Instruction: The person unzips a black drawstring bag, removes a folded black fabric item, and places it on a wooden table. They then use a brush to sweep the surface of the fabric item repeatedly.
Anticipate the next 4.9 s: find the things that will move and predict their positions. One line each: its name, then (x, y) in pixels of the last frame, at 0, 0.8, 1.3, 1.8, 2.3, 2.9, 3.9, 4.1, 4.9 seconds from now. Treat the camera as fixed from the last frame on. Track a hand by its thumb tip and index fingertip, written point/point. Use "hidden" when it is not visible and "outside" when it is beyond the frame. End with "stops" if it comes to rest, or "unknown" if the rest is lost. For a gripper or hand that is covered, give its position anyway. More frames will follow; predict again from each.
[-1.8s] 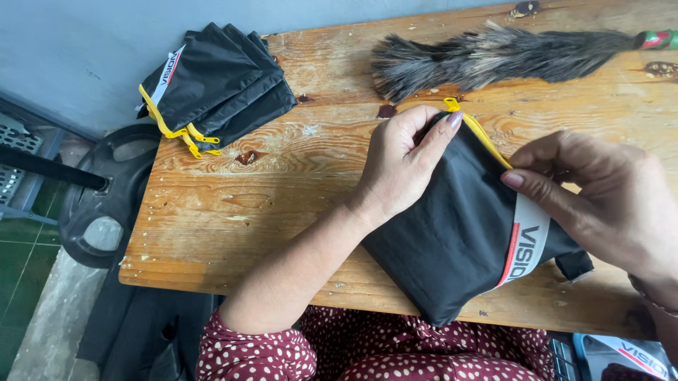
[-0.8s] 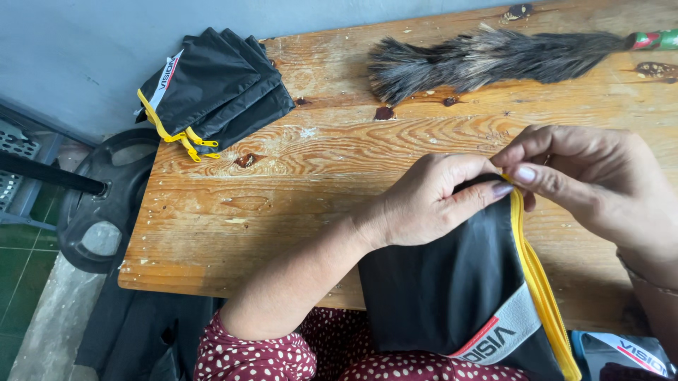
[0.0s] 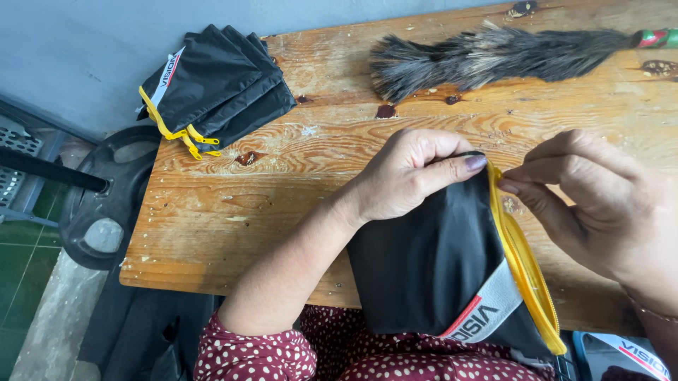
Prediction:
black pouch with yellow zipper: (445, 259) (417, 225) (430, 262) (419, 276) (423, 196) (435, 210) (443, 239) (453, 260) (454, 259)
left hand: (483, 162)/(446, 184) (438, 126)/(422, 148) (478, 170)/(467, 187) (473, 193)/(480, 200) (405, 94)/(403, 118) (422, 107)/(416, 130) (474, 174)/(445, 136) (488, 195)/(459, 135) (468, 154)/(467, 118)
right hand: (507, 184)/(513, 176) (495, 222)/(489, 210) (499, 195)/(497, 186) (489, 211)/(484, 201) (475, 207)/(496, 167) (496, 186)/(514, 202) (510, 180)/(494, 150) (495, 185)/(474, 165) (495, 179)/(487, 177)

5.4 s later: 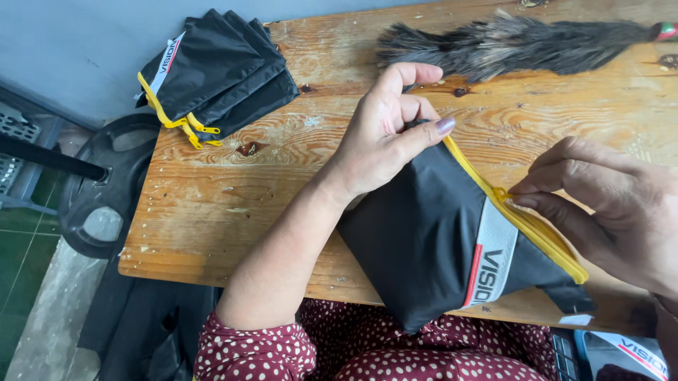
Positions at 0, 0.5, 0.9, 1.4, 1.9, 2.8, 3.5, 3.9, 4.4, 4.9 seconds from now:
black pouch with yellow zipper: (440, 233) (417, 225) (418, 240) (416, 240) (397, 243) (399, 251) (398, 247) (415, 259) (415, 263) (406, 265)
left hand: (450, 123)/(440, 79) (523, 260)/(503, 147) (507, 265)/(479, 183) (500, 263)/(477, 177) (490, 252)/(441, 178) (461, 234)/(440, 191) (467, 239)/(443, 192) (484, 253)/(466, 207) (490, 236)/(455, 192) (468, 215)/(441, 174)
right hand: (520, 196)/(516, 190) (504, 170)/(515, 181) (486, 196)/(499, 200) (487, 216)/(479, 215) (464, 218)/(462, 216) (464, 221)/(456, 221) (472, 214)/(470, 212) (486, 206)/(482, 204) (494, 220)/(510, 229) (524, 321)/(522, 304)

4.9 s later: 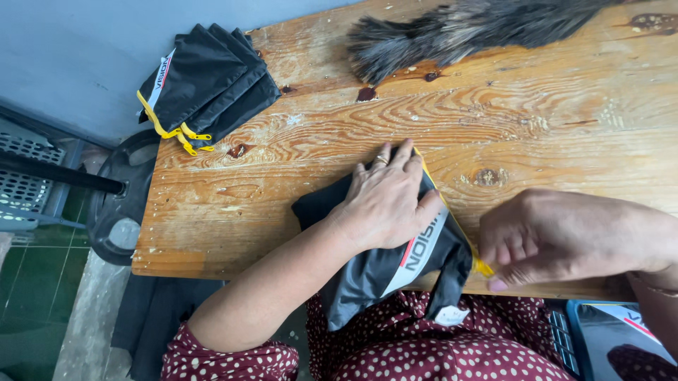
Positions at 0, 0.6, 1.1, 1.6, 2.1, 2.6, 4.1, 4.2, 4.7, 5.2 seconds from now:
black pouch with yellow zipper: (383, 246) (421, 213) (422, 214) (425, 212) (429, 215) (500, 232) (671, 376) (646, 358) (628, 344) (650, 353)
left hand: (439, 194)/(417, 157) (434, 164)/(404, 129) (449, 191)/(435, 134) (443, 188)/(441, 131) (437, 194)/(422, 133) (481, 194)/(469, 148) (603, 366)/(576, 334) (592, 363)/(567, 336) (588, 367)/(572, 342) outside/(621, 351)
right hand: (492, 291)/(493, 275) (477, 151)/(477, 118) (434, 220)/(449, 149) (448, 181)/(487, 117) (444, 197)/(463, 129) (490, 214)/(508, 149) outside (657, 339)/(653, 316) (619, 346)/(675, 332) (646, 360)/outside

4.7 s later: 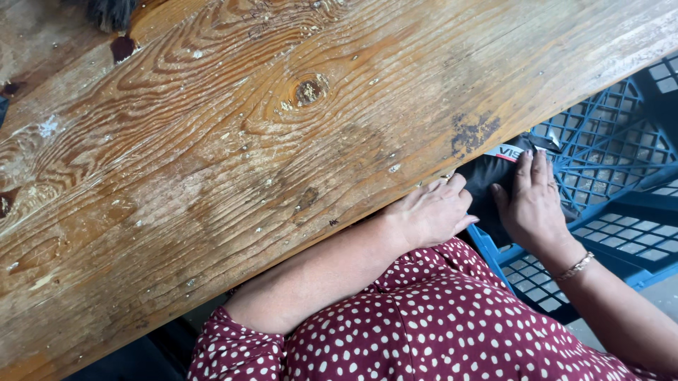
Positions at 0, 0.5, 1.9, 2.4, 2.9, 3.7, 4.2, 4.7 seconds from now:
black pouch with yellow zipper: (496, 185) (517, 180) (343, 258) stops
long folded black fabric with yellow stripe: outside outside outside outside (51, 375) (77, 339) (70, 356) outside
left hand: (477, 220)/(461, 204) (508, 214)/(498, 188) unknown
right hand: (494, 187)/(526, 151) (514, 187)/(536, 154) (384, 361)/(389, 352) outside outside outside outside/(103, 347) outside

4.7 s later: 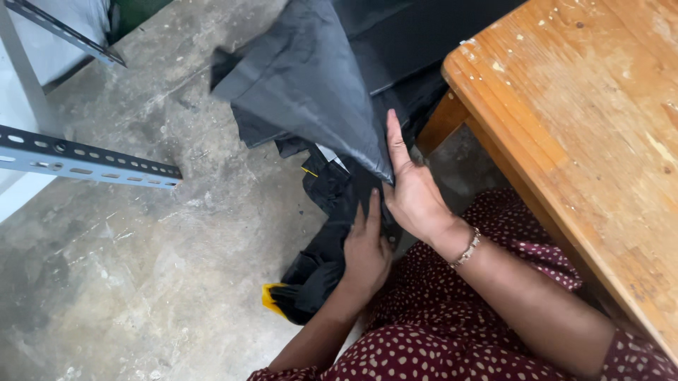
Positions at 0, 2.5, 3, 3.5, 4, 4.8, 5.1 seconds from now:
long folded black fabric with yellow stripe: (344, 138) outside outside outside outside outside outside
left hand: (379, 232)/(374, 189) outside outside outside outside outside outside
right hand: (383, 182)/(391, 110) outside outside outside outside outside outside

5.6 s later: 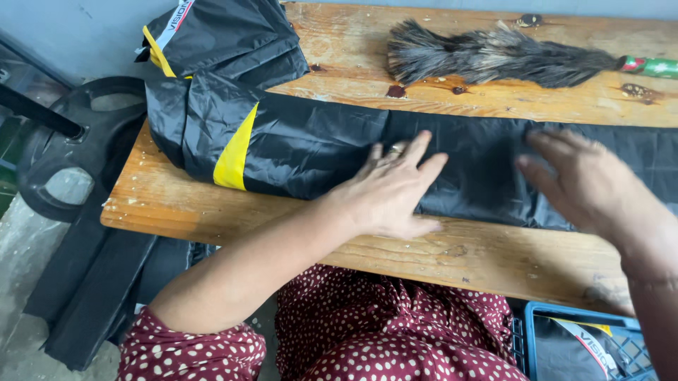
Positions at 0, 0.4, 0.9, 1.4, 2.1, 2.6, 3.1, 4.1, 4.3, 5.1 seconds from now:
feather duster with green handle: (524, 59) (527, 49) (514, 11) (503, 159) (512, 163) (411, 184) (418, 191) (496, 158) (424, 183) (448, 167)
left hand: (420, 218)/(438, 155) (450, 178)/(443, 127) (429, 144)/(413, 112) (414, 149)/(400, 112) (404, 150)/(393, 114) (397, 117)/(366, 78) (402, 118)/(373, 80) (407, 119)/(386, 91) (416, 127)/(392, 96) (410, 124)/(387, 90)
right hand: (520, 166)/(528, 138) (507, 77)/(519, 32) (528, 44)/(536, 1) (501, 146)/(496, 120) (512, 145)/(513, 129) (396, 168)/(400, 169) (408, 172)/(411, 166) (485, 122)/(496, 115) (426, 159)/(435, 153) (430, 148)/(432, 138)

